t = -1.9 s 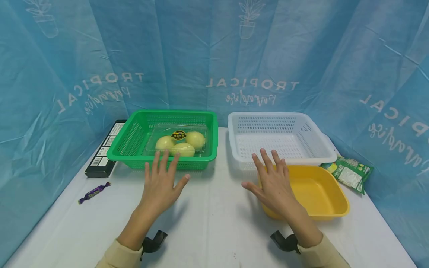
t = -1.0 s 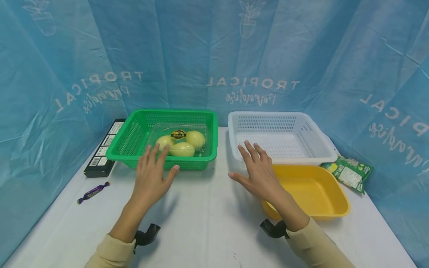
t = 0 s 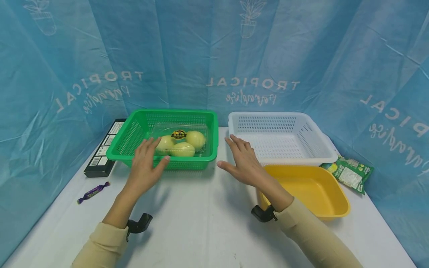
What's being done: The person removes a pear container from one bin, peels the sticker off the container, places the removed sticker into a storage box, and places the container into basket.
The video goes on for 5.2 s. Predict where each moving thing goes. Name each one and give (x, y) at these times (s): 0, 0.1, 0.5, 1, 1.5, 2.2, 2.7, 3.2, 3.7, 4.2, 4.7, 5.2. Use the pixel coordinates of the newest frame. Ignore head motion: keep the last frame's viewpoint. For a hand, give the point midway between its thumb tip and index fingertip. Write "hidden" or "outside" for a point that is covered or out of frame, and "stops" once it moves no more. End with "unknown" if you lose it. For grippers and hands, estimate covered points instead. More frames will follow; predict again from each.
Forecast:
left hand: (161, 147) (160, 146) (157, 142) (153, 139) (149, 134) (150, 132) (151, 133) stops
right hand: (217, 149) (216, 149) (210, 146) (206, 144) unknown

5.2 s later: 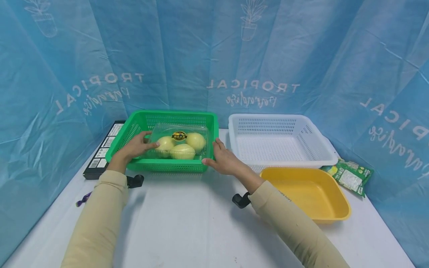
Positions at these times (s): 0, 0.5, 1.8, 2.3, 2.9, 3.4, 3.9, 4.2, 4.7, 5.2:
clear plastic container of pears: (178, 143) (179, 141) (181, 138) (181, 138) (180, 138) (178, 137) (175, 134) (172, 132) (167, 128) (167, 130)
black and gold sticker: (179, 136) (180, 134) (183, 131) (183, 131) (182, 131) (180, 131) (176, 125) (172, 122) (167, 118) (167, 121)
left hand: (152, 137) (151, 133) (156, 127) (156, 127) (154, 127) (151, 127) (145, 122) (140, 121) (132, 119) (127, 121)

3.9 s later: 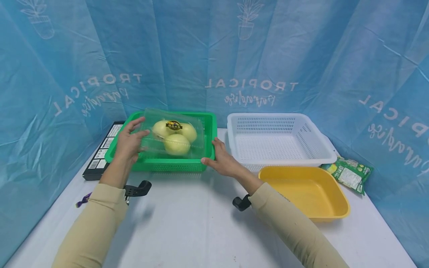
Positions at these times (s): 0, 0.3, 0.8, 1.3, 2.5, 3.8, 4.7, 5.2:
clear plastic container of pears: (173, 134) (169, 132) (165, 128) (165, 131) (171, 162) (172, 203) (187, 207) (195, 205)
black and gold sticker: (174, 125) (170, 122) (165, 119) (165, 121) (171, 151) (172, 190) (186, 196) (194, 194)
left hand: (143, 122) (137, 121) (129, 119) (124, 122) (126, 155) (128, 195) (148, 198) (156, 197)

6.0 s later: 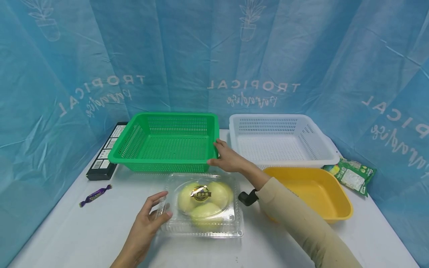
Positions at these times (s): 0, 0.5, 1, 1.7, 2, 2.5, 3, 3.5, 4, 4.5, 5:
left hand: (166, 200) (170, 199) (174, 199) stops
right hand: (206, 150) (207, 152) (207, 153) (207, 153) (204, 160) (197, 178) (196, 188) (195, 193) stops

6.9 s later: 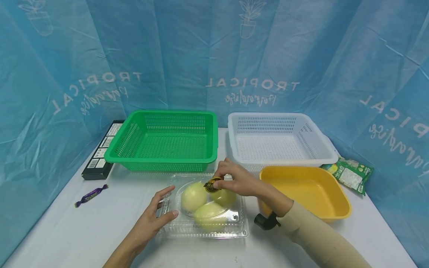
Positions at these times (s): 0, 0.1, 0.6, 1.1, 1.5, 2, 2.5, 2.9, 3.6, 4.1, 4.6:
black and gold sticker: (213, 185) (216, 183) (233, 177) (248, 175) (262, 177) (279, 181) (285, 183) (288, 185) (293, 194) stops
right hand: (210, 186) (212, 185) (229, 178) (246, 176) (259, 178) (276, 182) (280, 183) (284, 185) (288, 193) stops

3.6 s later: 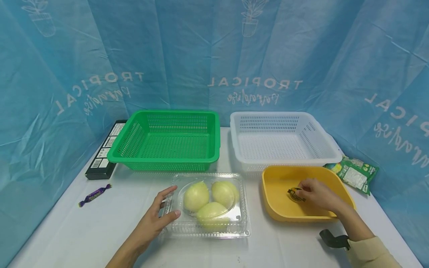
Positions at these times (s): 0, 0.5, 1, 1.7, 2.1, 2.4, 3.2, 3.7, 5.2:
right hand: (291, 193) (292, 195) (290, 195) (295, 187) (304, 178) (308, 172) (319, 154) (321, 148) (319, 148)

